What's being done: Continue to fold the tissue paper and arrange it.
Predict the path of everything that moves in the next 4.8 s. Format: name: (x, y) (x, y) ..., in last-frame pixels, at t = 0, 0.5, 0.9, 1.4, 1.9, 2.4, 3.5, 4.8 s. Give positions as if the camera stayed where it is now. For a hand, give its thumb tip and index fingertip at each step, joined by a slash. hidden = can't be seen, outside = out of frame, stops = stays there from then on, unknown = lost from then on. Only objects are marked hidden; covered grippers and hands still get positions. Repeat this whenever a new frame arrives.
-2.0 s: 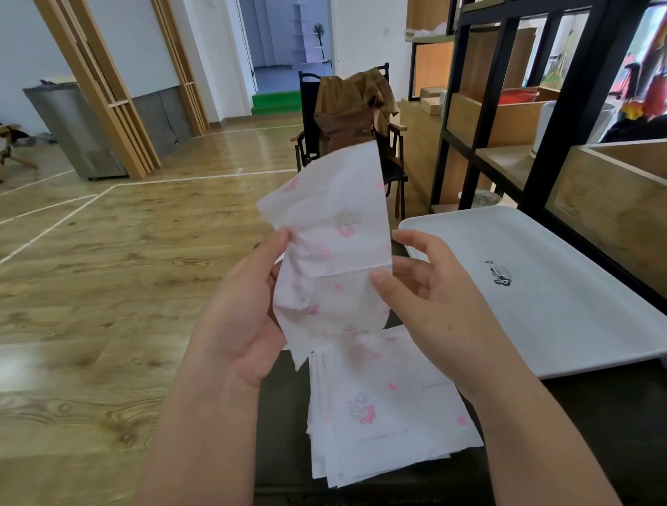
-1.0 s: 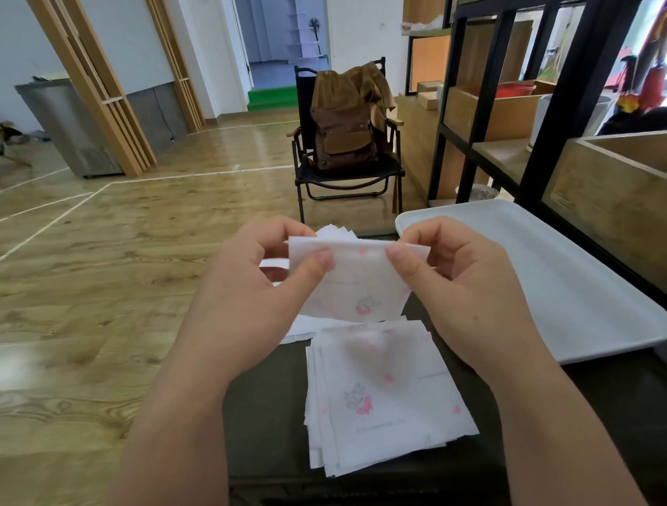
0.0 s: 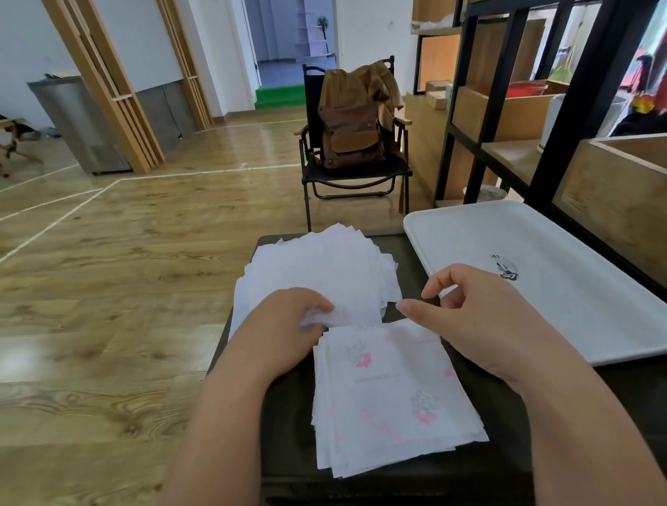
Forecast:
white tissue: hidden (320, 286) (320, 286) (320, 286) (319, 270) (340, 292) (398, 398) (398, 402)
left hand: (315, 321)/(333, 302) (310, 330)/(329, 301) (318, 327)/(331, 305) (312, 324)/(330, 296) (292, 251)/(300, 263) (322, 241)/(289, 194) (300, 304)/(292, 288) (300, 267)/(316, 256)
right hand: (394, 299)/(423, 297) (393, 297)/(416, 299) (393, 298)/(415, 301) (391, 297)/(413, 302) (393, 286)/(411, 293) (379, 262)/(395, 209) (402, 350)/(418, 334) (377, 282)/(385, 235)

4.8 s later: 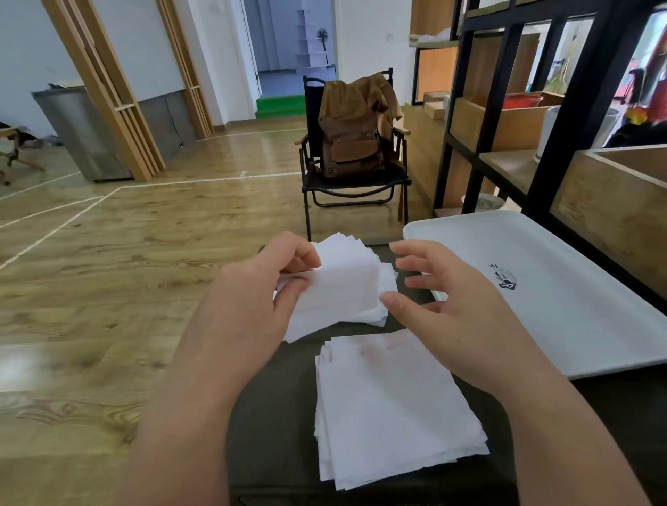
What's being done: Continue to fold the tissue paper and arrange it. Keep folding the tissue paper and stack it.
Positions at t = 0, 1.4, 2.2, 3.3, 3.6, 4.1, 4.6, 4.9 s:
white tissue: (331, 287) (373, 322) (400, 416) (400, 416) (400, 416) (400, 416) (400, 416) hidden
white tissue: hidden hidden (332, 281) (330, 296) (332, 281) (364, 290) (408, 334) (402, 410)
left hand: (303, 278)/(318, 267) (344, 274)/(341, 278) (334, 314)/(320, 271) (306, 314)/(307, 318) (307, 278)/(316, 270) (334, 269)/(345, 263) (347, 280)/(350, 306) (345, 352)/(320, 393)
right hand: (379, 293)/(386, 246) (408, 289)/(399, 275) (394, 311)/(408, 302) (385, 295)/(391, 300) (390, 285)/(390, 273) (393, 268)/(388, 276) (427, 275)/(424, 292) (409, 358)/(424, 359)

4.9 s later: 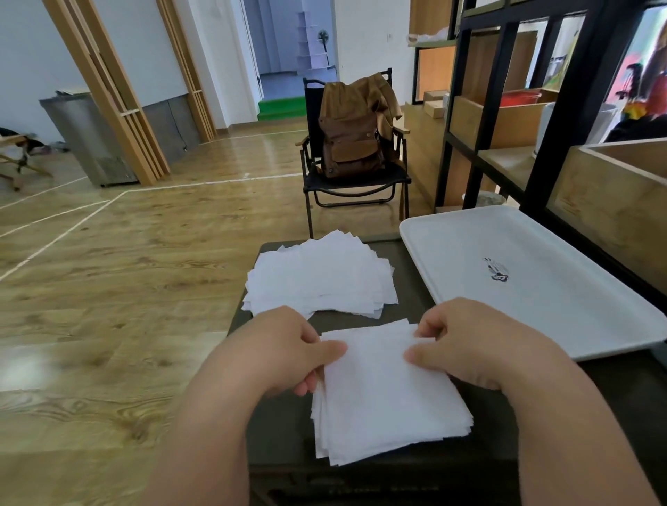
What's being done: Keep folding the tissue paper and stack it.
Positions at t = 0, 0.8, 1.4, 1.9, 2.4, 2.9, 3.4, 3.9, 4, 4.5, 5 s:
white tissue: hidden (330, 274) (341, 283) (350, 285) (341, 289) (354, 291) (335, 291) (329, 287) (328, 287) (329, 288) (341, 305)
left hand: (341, 341)/(316, 378) (315, 287)/(312, 273) (321, 270)/(318, 219) (303, 277)/(312, 213) (302, 271)/(303, 204) (330, 283)/(317, 216) (327, 291)/(316, 243) (308, 299)/(304, 250) (305, 296)/(303, 248) (318, 296)/(303, 247) (330, 311)/(319, 253)
right hand: (401, 346)/(415, 346) (390, 292)/(404, 298) (389, 243)/(385, 212) (388, 252)/(381, 260) (354, 291)/(363, 272) (380, 247)/(373, 259) (372, 271)/(367, 251) (381, 287)/(361, 254) (380, 290)/(359, 254) (377, 301)/(359, 224) (371, 259)/(363, 251)

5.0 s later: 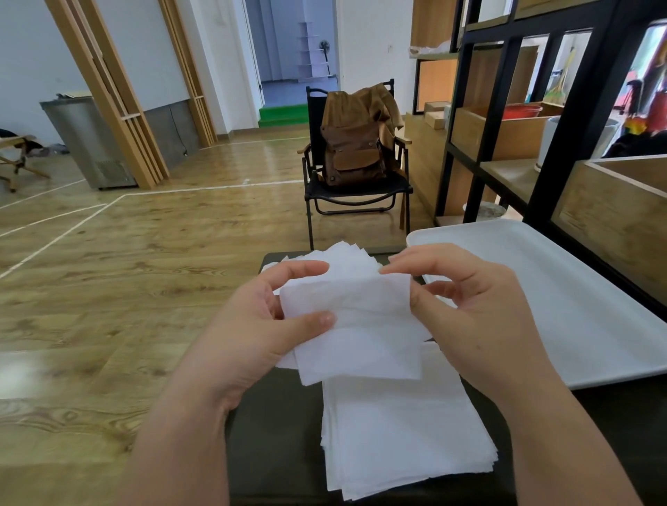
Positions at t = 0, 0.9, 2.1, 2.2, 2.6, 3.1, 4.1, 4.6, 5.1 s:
white tissue: (354, 326) (356, 304) (385, 340) (390, 356) (406, 398) (409, 418) stops
left hand: (344, 332)/(331, 269) (319, 270)/(333, 266) (341, 307)/(357, 321) (350, 320)/(362, 341) (358, 380)/(343, 409) (333, 315)/(326, 274) (320, 308)/(325, 317) (318, 317)/(332, 323) (312, 323)/(322, 330)
right hand: (389, 279)/(381, 271) (430, 258)/(385, 250) (410, 282)/(392, 305) (405, 303)/(390, 327) (402, 351)/(407, 368) (408, 310)/(429, 313) (403, 303)/(414, 312) stops

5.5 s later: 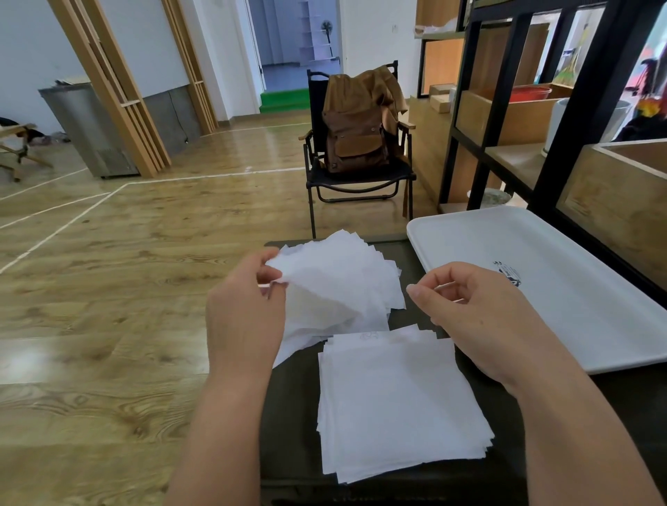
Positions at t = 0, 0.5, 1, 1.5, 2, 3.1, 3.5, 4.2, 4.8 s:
white tissue: (323, 292) (328, 280) (351, 300) (366, 284) (398, 386) (401, 406) stops
pink-printed tissue: hidden hidden hidden hidden (329, 281) (334, 293) (335, 255) (335, 286) (362, 293)
left hand: (271, 283)/(281, 253) (284, 274)/(301, 243) (333, 286)/(337, 262) (323, 249)/(347, 242) (357, 366)/(329, 398) (309, 285)/(321, 294) (298, 256)/(318, 256) (297, 234)/(316, 248) (331, 261)/(305, 219)
right hand: (408, 283)/(416, 293) (391, 269)/(394, 244) (386, 264)/(381, 236) (404, 254)/(388, 256) (387, 330)/(406, 352) (401, 290)/(420, 296) (375, 274)/(381, 264) (387, 263)/(380, 229) (388, 254)/(391, 253)

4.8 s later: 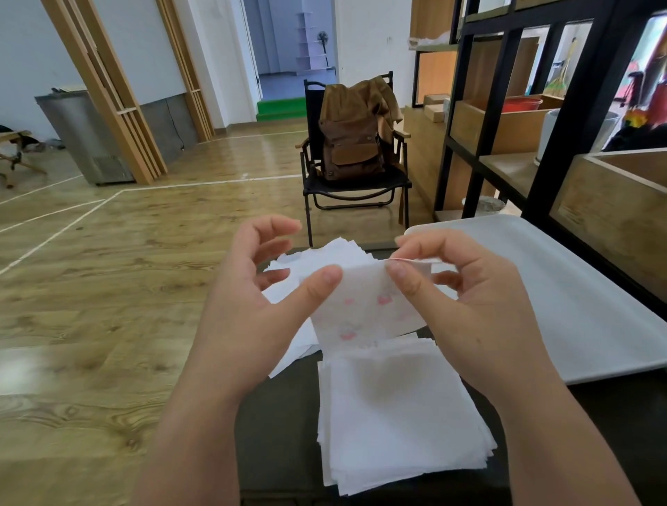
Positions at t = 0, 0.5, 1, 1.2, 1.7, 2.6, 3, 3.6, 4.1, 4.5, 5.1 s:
pink-printed tissue: (365, 303) (389, 317) (401, 405) stops
pink-printed tissue: hidden hidden hidden hidden (333, 296) (333, 296) (330, 294) (336, 289) (336, 290) (345, 308) (326, 280)
left hand: (333, 271)/(306, 228) (343, 291)/(361, 310) (359, 382)/(346, 416) (362, 387)/(339, 419) (317, 298)/(308, 326) (325, 318)/(329, 323) (317, 304)/(314, 318) (306, 291)/(310, 302) (318, 300)/(318, 308) (346, 303)/(349, 293) (283, 252)/(302, 261)
right hand: (389, 263)/(392, 262) (418, 252)/(409, 260) (397, 338)/(406, 350) (400, 352)/(417, 359) (414, 302)/(430, 301) (402, 297)/(408, 307) (397, 296)/(403, 305) (386, 287)/(375, 278) (366, 308)/(374, 281) (364, 281)/(374, 257) (355, 289)/(370, 229)

